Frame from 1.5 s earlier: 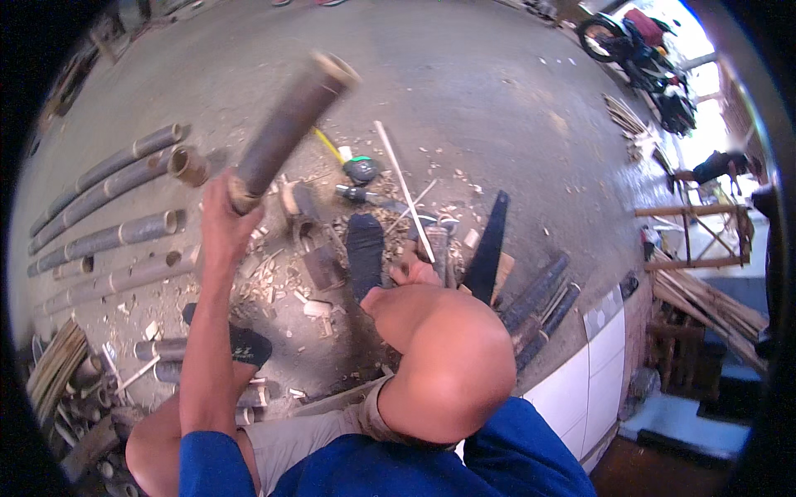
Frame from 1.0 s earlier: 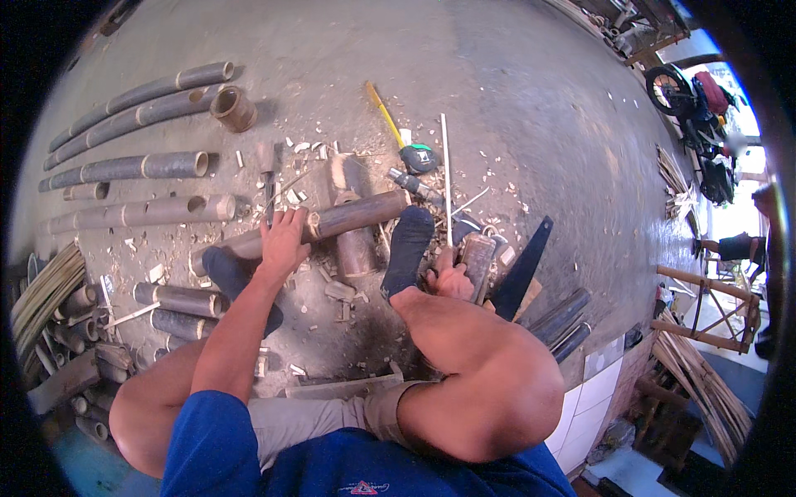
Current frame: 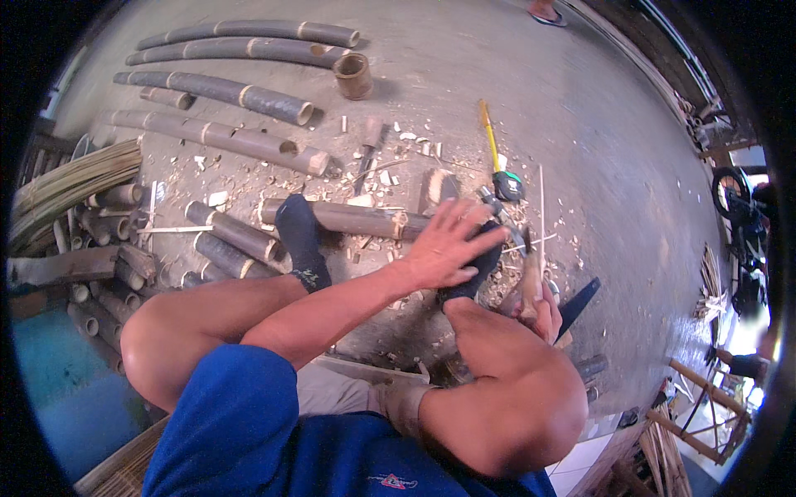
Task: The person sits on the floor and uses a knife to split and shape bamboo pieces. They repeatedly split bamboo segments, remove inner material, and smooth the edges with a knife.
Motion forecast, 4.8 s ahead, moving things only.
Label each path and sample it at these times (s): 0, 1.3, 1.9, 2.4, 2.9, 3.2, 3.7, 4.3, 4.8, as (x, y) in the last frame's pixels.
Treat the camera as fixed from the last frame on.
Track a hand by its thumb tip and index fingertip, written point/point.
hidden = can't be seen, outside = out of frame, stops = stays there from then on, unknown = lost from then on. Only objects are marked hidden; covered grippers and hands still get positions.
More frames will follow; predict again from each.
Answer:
thick brown bamboo mallet tube: hidden (514, 307) (555, 312) (619, 293) (592, 273) (620, 269) (664, 285) (551, 256) (571, 262)
chisel with thick wooden handle: (531, 276) (433, 172) (403, 230) (439, 181) (442, 189) (460, 192) (486, 213) (483, 223) (483, 229)
thin pale bamboo strip: (542, 224) (559, 236) stops
left hand: (469, 271)/(500, 229) (455, 184)/(442, 176) (403, 240)/(413, 221) (461, 191)/(448, 189) (468, 200)/(454, 193) (484, 209)/(475, 191) (500, 228)/(494, 211) (497, 232)/(493, 217) (497, 238)/(492, 225)
right hand: (531, 295)/(532, 281) (484, 330)/(515, 324) (528, 352)/(548, 344) (554, 327)/(582, 312) (528, 333)/(560, 312) (549, 321)/(590, 306) (601, 304)/(637, 301) (541, 316)/(573, 287) (537, 316)/(569, 299)

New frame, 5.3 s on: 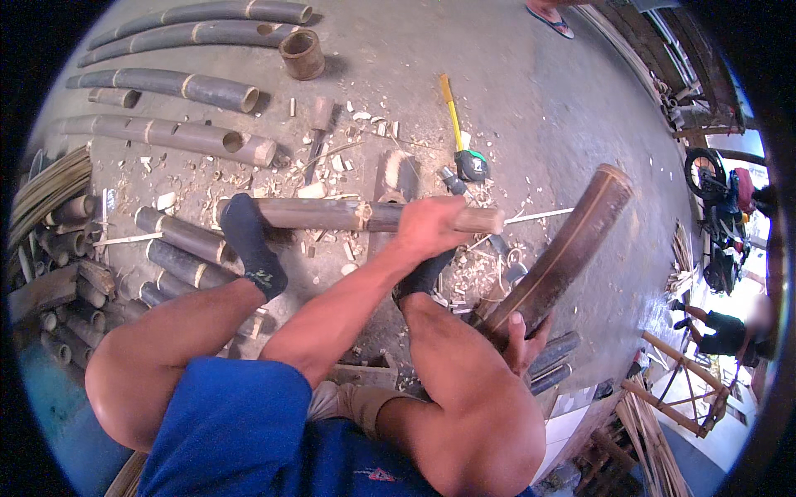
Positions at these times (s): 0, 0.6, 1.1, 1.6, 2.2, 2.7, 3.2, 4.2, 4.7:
thick brown bamboo mallet tube: (562, 261) (550, 257) (550, 255) (566, 242) (601, 266) (603, 271) (609, 282) (550, 238) (542, 234)
chisel with thick wooden handle: (448, 220) (354, 179) (356, 181) (421, 202) (446, 200) (444, 202) (442, 203) (323, 164) (327, 171)
left hand: (463, 232)/(457, 215) (386, 183)/(375, 167) (388, 185)/(375, 167) (434, 213)/(426, 196) (459, 212)/(450, 196) (458, 212)/(451, 195) (455, 213)/(450, 196) (360, 163)/(351, 167) (357, 170)/(343, 169)
right hand: (514, 315)/(545, 296) (489, 323)/(528, 295) (486, 326)/(528, 299) (525, 297)/(569, 271) (571, 300)/(589, 287) (565, 294)/(588, 281) (577, 295)/(593, 285) (501, 303)/(546, 279) (490, 301)/(536, 271)

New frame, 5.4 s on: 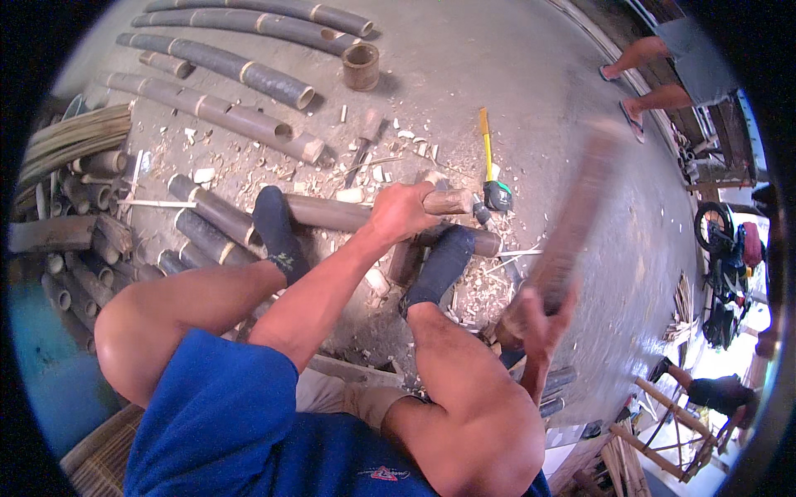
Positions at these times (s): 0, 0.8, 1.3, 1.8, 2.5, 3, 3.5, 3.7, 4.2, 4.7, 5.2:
thick brown bamboo mallet tube: (566, 239) (504, 244) (545, 247) (530, 243) (530, 238) (537, 214) (436, 209) (540, 205) (443, 209) (437, 217) (511, 285)
chisel with thick wooden handle: (423, 205) (411, 203) (337, 177) (393, 185) (313, 171) (363, 190) (366, 202) (368, 201) (367, 202) (368, 201) (299, 170)
left hand: (437, 219)/(430, 200) (431, 218)/(419, 202) (362, 167)/(354, 173) (414, 194)/(403, 181) (341, 164)/(328, 170) (382, 197)/(366, 184) (382, 210)/(369, 196) (383, 211)/(368, 196) (381, 215)/(368, 198) (380, 213)/(367, 194) (322, 161)/(306, 154)
right hand: (528, 291)/(567, 267) (477, 299)/(516, 271) (496, 310)/(538, 292) (486, 310)/(527, 285) (485, 308)/(526, 279) (471, 286)/(513, 253) (446, 285)/(479, 233) (456, 282)/(493, 236) (448, 280)/(489, 231) (450, 284)/(489, 240) (450, 389)/(446, 347)

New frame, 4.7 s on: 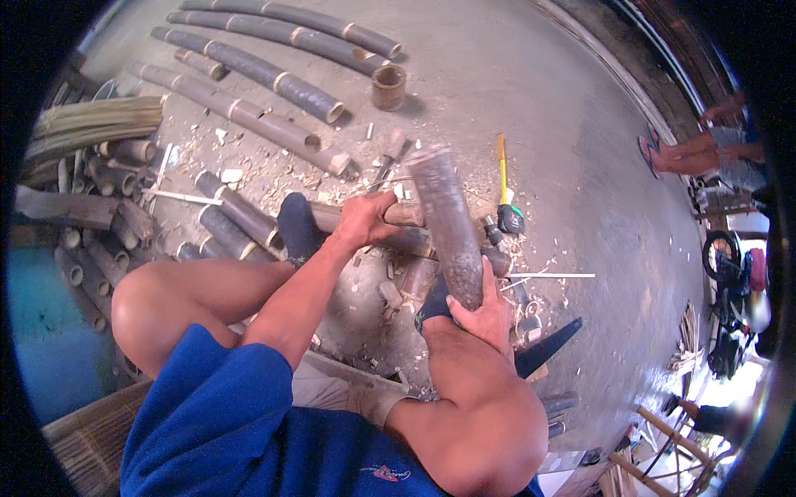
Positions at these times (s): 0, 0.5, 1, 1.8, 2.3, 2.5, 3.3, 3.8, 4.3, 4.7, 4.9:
thick brown bamboo mallet tube: (453, 234) (519, 303) (515, 298) (591, 319) (565, 310) (557, 308) (561, 303) (575, 256) (625, 291) (567, 282) (578, 296)
chisel with thick wooden handle: (388, 215) (325, 180) (414, 186) (391, 207) (445, 205) (445, 207) (454, 222) (470, 229) (472, 228) (447, 218) (451, 192)
left hand: (399, 228)/(388, 208) (347, 173)/(333, 165) (419, 203)/(415, 181) (397, 225)/(399, 194) (468, 214)/(455, 213) (469, 217)/(455, 215) (473, 235)/(471, 215) (481, 250)/(484, 231) (482, 251)/(486, 235) (472, 233)/(464, 218) (475, 201)/(458, 201)
right hand: (461, 297)/(500, 258) (455, 399)/(453, 360) (471, 398)/(473, 356) (477, 394)/(490, 354) (513, 354)/(536, 339) (508, 354)/(532, 341) (516, 351)/(546, 335) (538, 327)/(587, 301) (563, 309)/(610, 293) (532, 325)/(573, 305) (540, 328)/(576, 317)

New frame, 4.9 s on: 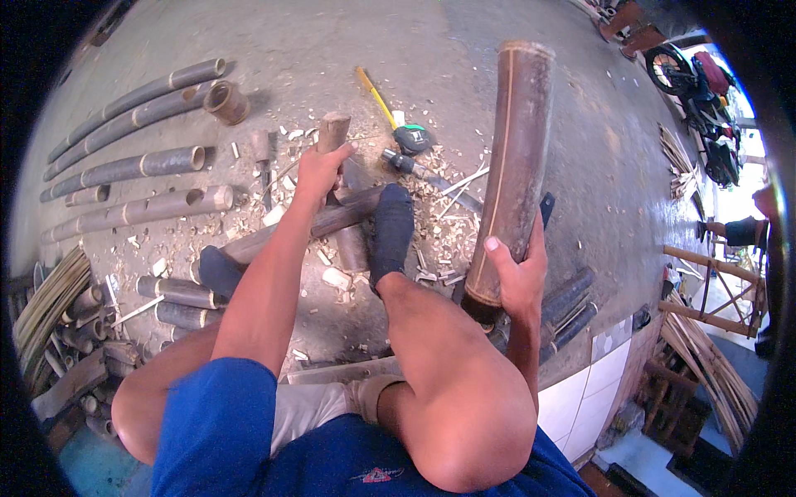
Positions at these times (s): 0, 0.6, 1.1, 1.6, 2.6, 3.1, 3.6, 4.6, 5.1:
thick brown bamboo mallet tube: (514, 180) (478, 185) (474, 193) (462, 188) (505, 139) (499, 128) (390, 166) (483, 181) (476, 185)
chisel with thick wooden handle: (328, 155) (342, 152) (270, 195) (277, 195) (305, 189) (321, 179) (330, 179) (362, 164) (265, 198)
left hand: (355, 147)/(342, 158) (365, 145)/(349, 160) (292, 183)/(288, 197) (303, 185)/(294, 192) (332, 197)/(323, 180) (345, 193)/(335, 174) (350, 193)/(340, 179) (374, 166)/(358, 162) (288, 183)/(286, 194)
right hand: (486, 239)/(528, 203) (464, 262)/(497, 221) (461, 268)/(489, 227) (451, 271)/(480, 225) (447, 245)/(508, 191) (440, 205)/(499, 153) (429, 218)/(459, 170) (467, 252)/(504, 213) (462, 262)/(496, 219)

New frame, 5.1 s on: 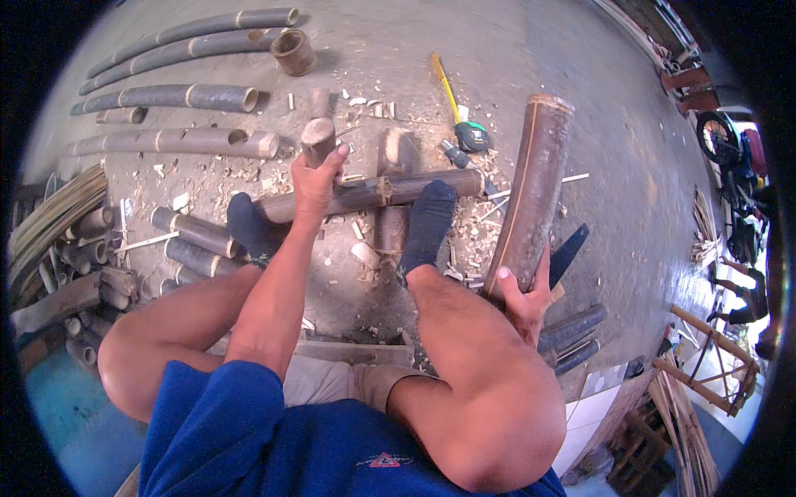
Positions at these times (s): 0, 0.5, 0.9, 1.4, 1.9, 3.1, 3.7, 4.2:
thick brown bamboo mallet tube: (531, 199) (527, 187) (480, 148) (443, 151) (453, 164) (493, 160) (464, 104) (399, 154)
chisel with thick wooden handle: (317, 155) (332, 157) (362, 147) (372, 148) (345, 145) (289, 156) (323, 157) (311, 156)
left hand: (346, 146)/(338, 157) (360, 156)/(348, 157) (392, 158)/(380, 143) (400, 164)/(383, 152) (375, 152)/(362, 153) (317, 152)/(308, 155) (348, 174)/(338, 156) (332, 162)/(320, 157)
right hand: (502, 268)/(540, 236) (497, 262)/(543, 227) (463, 238)/(515, 179) (473, 194)/(518, 141) (458, 229)/(494, 178) (475, 238)/(523, 190) (449, 188)/(499, 136) (426, 230)/(449, 167)

